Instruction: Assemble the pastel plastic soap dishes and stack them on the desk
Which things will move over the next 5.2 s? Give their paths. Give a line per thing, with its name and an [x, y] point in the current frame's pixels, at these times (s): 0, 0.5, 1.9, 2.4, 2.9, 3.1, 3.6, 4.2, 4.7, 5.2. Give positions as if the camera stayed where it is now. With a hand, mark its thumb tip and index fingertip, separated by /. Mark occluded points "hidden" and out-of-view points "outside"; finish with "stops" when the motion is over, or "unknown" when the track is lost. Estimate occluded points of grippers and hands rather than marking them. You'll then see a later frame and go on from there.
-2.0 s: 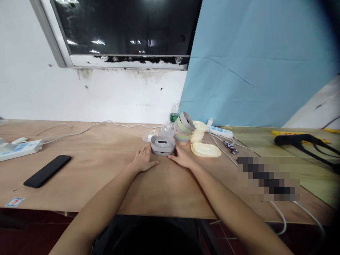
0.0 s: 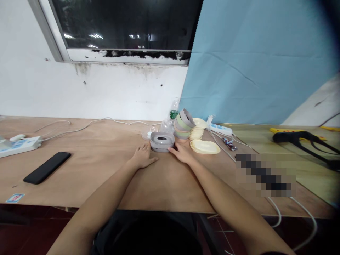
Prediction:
cream plastic soap dish tray: [205, 147] [205, 147] [196, 146] [189, 144] [188, 144] [188, 143] [190, 137] [165, 152] [162, 160] [160, 162]
left hand: [158, 158]/[151, 143] [158, 157]/[150, 145] [158, 158]/[150, 145] [159, 157]/[148, 142] [159, 158]/[149, 143] [159, 158]/[149, 143] [160, 152]/[147, 133] [163, 168]/[165, 142] [161, 171]/[162, 152] [162, 161]/[160, 152]
right hand: [169, 148]/[170, 143] [168, 147]/[169, 145] [195, 137]/[194, 131] [193, 136]/[199, 128] [188, 135]/[191, 131] [186, 135]/[191, 130] [199, 134]/[203, 130] [170, 146]/[169, 141] [167, 156]/[170, 156] [169, 146]/[170, 147]

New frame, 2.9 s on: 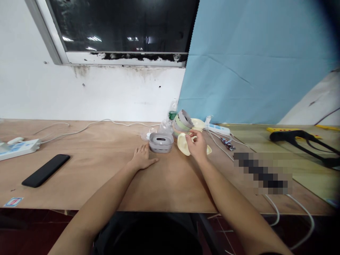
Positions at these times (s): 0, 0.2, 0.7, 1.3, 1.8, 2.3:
cream plastic soap dish tray: [186, 145] [187, 144] [188, 138] [164, 153] [161, 161] [159, 163]
left hand: [158, 159]/[149, 144] [159, 159]/[148, 144] [159, 153]/[146, 134] [163, 169]/[164, 143] [160, 172]/[162, 153] [161, 162]/[160, 153]
right hand: [187, 135]/[190, 132] [184, 136]/[190, 131] [197, 134]/[201, 131] [169, 147]/[168, 142] [166, 157]/[170, 157] [168, 147]/[169, 148]

